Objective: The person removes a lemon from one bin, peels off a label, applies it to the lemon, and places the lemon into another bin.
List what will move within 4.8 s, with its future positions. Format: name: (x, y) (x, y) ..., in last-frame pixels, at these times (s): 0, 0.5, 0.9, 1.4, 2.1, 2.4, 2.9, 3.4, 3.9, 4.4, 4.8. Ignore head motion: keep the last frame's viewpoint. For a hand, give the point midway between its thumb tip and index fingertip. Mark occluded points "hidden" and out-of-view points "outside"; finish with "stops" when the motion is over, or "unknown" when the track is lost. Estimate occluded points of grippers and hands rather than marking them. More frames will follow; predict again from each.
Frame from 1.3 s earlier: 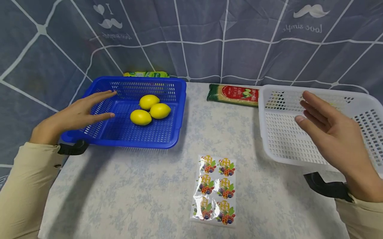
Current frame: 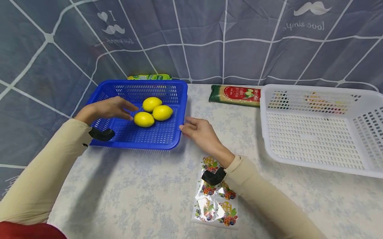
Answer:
yellow lemon: (144, 119) (144, 119) (145, 119) (145, 119) (142, 119) (143, 113) (146, 109) (150, 101) (157, 99) (165, 98) (171, 99)
left hand: (133, 114) (140, 116) (141, 117) (142, 117) (140, 118) (141, 112) (143, 108) (147, 101) (153, 98) (161, 98) (167, 98)

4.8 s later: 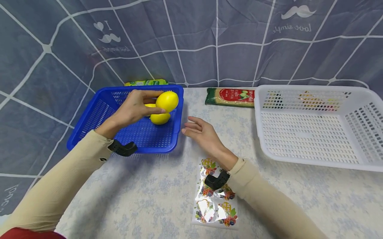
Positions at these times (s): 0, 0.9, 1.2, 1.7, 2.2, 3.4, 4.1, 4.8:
yellow lemon: (167, 102) (196, 115) (203, 120) (210, 127) (216, 127) (216, 134) (215, 136) (215, 137)
left hand: (163, 102) (192, 115) (200, 119) (207, 127) (210, 126) (212, 133) stops
right hand: (183, 123) (204, 114) (209, 116) (212, 124) (219, 126) (220, 132) (221, 137) (218, 136)

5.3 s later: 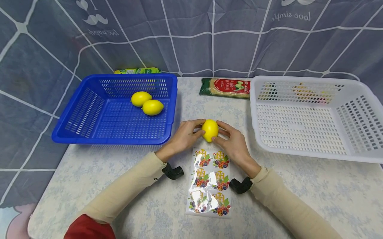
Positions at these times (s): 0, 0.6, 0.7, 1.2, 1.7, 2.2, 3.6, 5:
glossy sheet of fruit stickers: (210, 181) (210, 181) (210, 181) (211, 180) (212, 174) (212, 174) (211, 174) (207, 187)
colorful fruit label sticker: (202, 158) (202, 158) (202, 158) (203, 157) (202, 152) (201, 153) (199, 155) (205, 140)
left hand: (204, 125) (192, 141) (190, 143) (192, 148) (192, 146) (197, 143) (197, 149) (201, 142)
right hand: (213, 129) (220, 144) (221, 149) (223, 161) (220, 155) (222, 157) (220, 156) (214, 165)

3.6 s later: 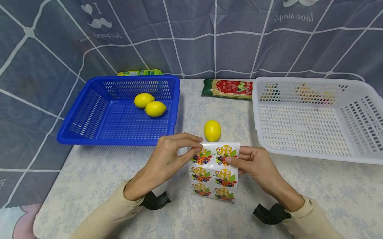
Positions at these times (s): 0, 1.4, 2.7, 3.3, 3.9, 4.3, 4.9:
glossy sheet of fruit stickers: (214, 175) (209, 188) (211, 193) stops
colorful fruit label sticker: (202, 155) (208, 140) (212, 129) (211, 130) (211, 132) (212, 136) (211, 138)
left hand: (199, 150) (203, 143) (207, 127) unknown
right hand: (223, 156) (216, 165) (216, 129) (209, 129) (208, 129) (209, 132) (209, 134)

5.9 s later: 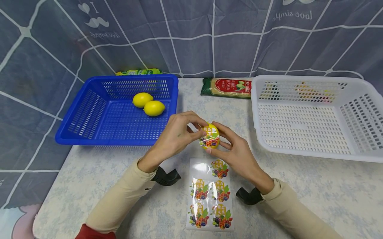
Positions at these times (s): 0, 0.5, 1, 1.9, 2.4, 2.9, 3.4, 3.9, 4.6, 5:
right hand: (208, 135) (210, 133) (211, 132) (213, 130) (216, 129) (219, 130) (220, 130) (219, 129) (218, 131) (216, 133)

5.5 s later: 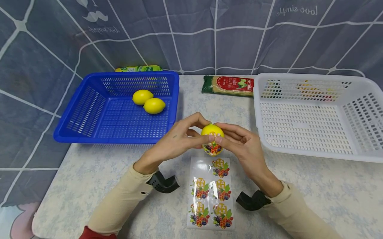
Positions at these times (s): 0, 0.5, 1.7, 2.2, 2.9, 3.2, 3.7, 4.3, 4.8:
yellow lemon: (212, 139) (212, 139) (215, 136) (230, 116) (269, 89) (279, 86) (275, 93) (270, 106) (270, 105)
colorful fruit label sticker: (212, 143) (212, 140) (216, 134) (231, 113) (271, 84) (282, 81) (275, 88) (268, 101) (268, 100)
left hand: (211, 134) (210, 130) (211, 127) (204, 127) (201, 134) (201, 135) (200, 136) (198, 136) (192, 130)
right hand: (216, 131) (216, 130) (216, 128) (232, 107) (272, 80) (281, 74) (273, 84) (267, 98) (268, 97)

